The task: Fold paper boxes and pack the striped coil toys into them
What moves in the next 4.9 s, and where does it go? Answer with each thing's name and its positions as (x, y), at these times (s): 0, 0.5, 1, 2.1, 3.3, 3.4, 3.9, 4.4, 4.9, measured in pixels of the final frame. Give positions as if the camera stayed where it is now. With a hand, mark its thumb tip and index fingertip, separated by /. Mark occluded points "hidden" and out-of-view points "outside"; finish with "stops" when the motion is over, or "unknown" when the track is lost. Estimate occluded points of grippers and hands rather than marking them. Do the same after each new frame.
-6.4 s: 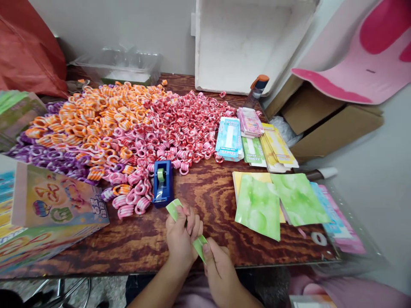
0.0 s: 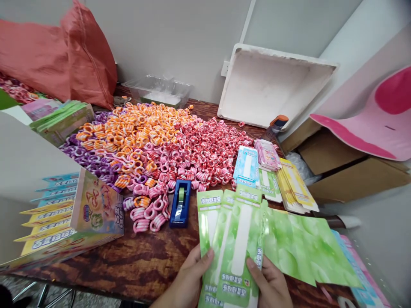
green windowed paper box: (209, 240) (209, 250) (217, 253) (253, 276) (213, 282) (211, 294) (212, 305) outside (221, 286)
flat green windowed box blanks: (242, 244) (238, 257) (234, 256) (313, 240) stops
left hand: (215, 249)/(222, 242) (221, 257)/(233, 247) (225, 232)/(225, 230) unknown
right hand: (248, 257)/(241, 250) (244, 252)/(235, 242) (244, 254)/(235, 244) (303, 272)/(287, 272) (239, 276)/(235, 270) (242, 281)/(233, 275) (242, 290)/outside outside (274, 298)/(268, 255)

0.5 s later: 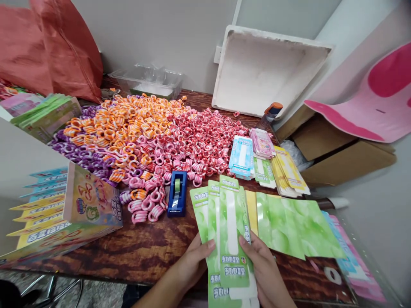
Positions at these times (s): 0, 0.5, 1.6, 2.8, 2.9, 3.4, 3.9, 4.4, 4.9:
green windowed paper box: (205, 235) (213, 237) (246, 255) (209, 262) (208, 272) (208, 282) outside (218, 266) (233, 251)
flat green windowed box blanks: (234, 240) (230, 239) (303, 221) stops
left hand: (216, 240)/(228, 231) (220, 217)/(221, 217) unknown
right hand: (238, 234)/(231, 226) (238, 236)/(231, 228) (292, 248)/(277, 249) (233, 254)/(229, 249) (235, 259)/(227, 255) (236, 267)/(220, 285) (260, 293)/outside (265, 271)/(260, 236) (233, 261)/(234, 240)

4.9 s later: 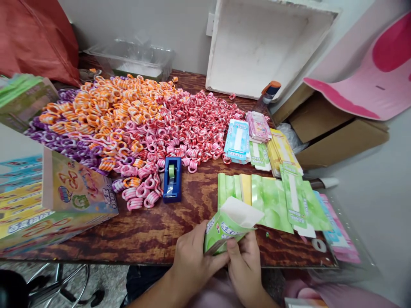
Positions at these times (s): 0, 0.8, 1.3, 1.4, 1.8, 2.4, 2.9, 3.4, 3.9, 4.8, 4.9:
green windowed paper box: (228, 229) (219, 245) (216, 243) (203, 242) (201, 246) (205, 269) (212, 273) (217, 282) (217, 287) (218, 290) (219, 292)
left hand: (227, 249)/(215, 223) (212, 248)/(210, 244) (205, 248)/(200, 263) (193, 243)/(194, 262) (178, 230)/(200, 231) (202, 241)/(219, 256) (207, 246)/(208, 235) (218, 264)/(223, 253) (216, 264)/(228, 264) (209, 270)/(215, 273) (217, 281)/(220, 249)
right hand: (228, 238)/(229, 220) (228, 238)/(224, 225) (223, 236)/(220, 227) (217, 245)/(215, 230) (211, 256)/(206, 233) (222, 265)/(234, 243) (223, 254)/(222, 244) (226, 251)/(223, 256) (222, 259)/(219, 260) (216, 275)/(222, 280) (218, 275)/(224, 290)

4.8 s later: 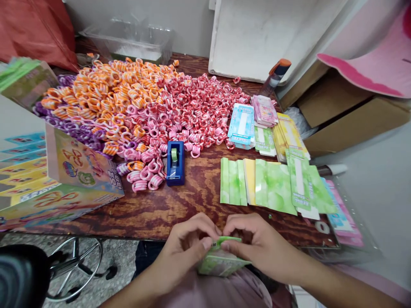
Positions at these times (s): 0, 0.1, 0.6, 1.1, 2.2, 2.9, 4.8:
green windowed paper box: (220, 258) (221, 260) (217, 251) (231, 256) (228, 267) (218, 243) (232, 228)
left hand: (211, 241)/(217, 243) (219, 251)/(222, 224) (221, 243)/(216, 248) (234, 248)/(224, 254) (235, 265)/(232, 255) (218, 256)/(211, 239) (230, 299)/(241, 270)
right hand: (219, 246)/(224, 251) (220, 246)/(226, 259) (225, 274)/(223, 265) (254, 264)/(246, 267) (247, 273)/(239, 277) (231, 246)/(226, 239) (238, 216)/(224, 220)

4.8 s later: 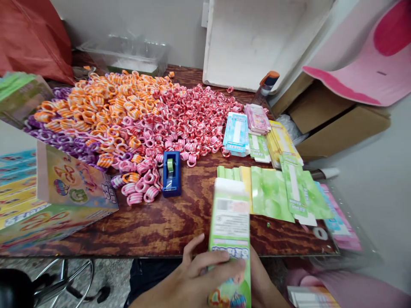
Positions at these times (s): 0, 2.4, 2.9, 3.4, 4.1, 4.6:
green folded paper insert: (229, 174) (213, 246) (220, 240) (240, 249) (266, 217) (265, 239)
green windowed paper box: (230, 241) (177, 225) (177, 225) (177, 225) (193, 235) (202, 255)
left hand: outside/(241, 288) (213, 233)/(214, 235) (209, 224)/(210, 225) (225, 221)/(224, 217) (201, 227)/(195, 218) (222, 299)/(219, 228)
right hand: (235, 228)/(222, 233) (241, 230)/(239, 235) (268, 255)/(240, 216) (253, 249)/(247, 226) (282, 217)/(279, 200) (284, 204)/(262, 189)

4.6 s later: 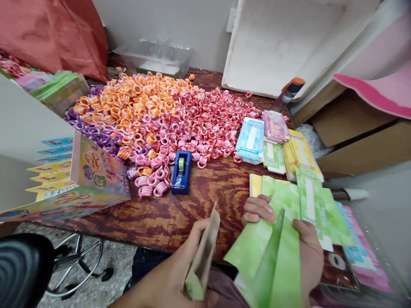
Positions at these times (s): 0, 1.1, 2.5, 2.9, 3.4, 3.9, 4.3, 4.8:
green folded paper insert: (270, 252) (269, 227) (214, 216) (205, 226) (196, 256) (195, 252) (182, 261) (170, 239)
green windowed paper box: (203, 255) (202, 257) (207, 235) (196, 242) (192, 256) (187, 266) (179, 258) (166, 237)
left hand: (218, 303)/(222, 232) (192, 290)/(212, 230) (195, 283)/(221, 244) (194, 278)/(214, 242) (197, 288)/(220, 239) (186, 246)/(200, 239) (176, 255)/(193, 243) (164, 235)/(185, 227)
right hand: (295, 219)/(272, 200) (280, 203)/(279, 188) (219, 237)/(233, 210) (214, 239)/(220, 214) (214, 268)/(195, 258) (204, 257)/(209, 252) (201, 271)/(191, 256) (189, 249)/(179, 242)

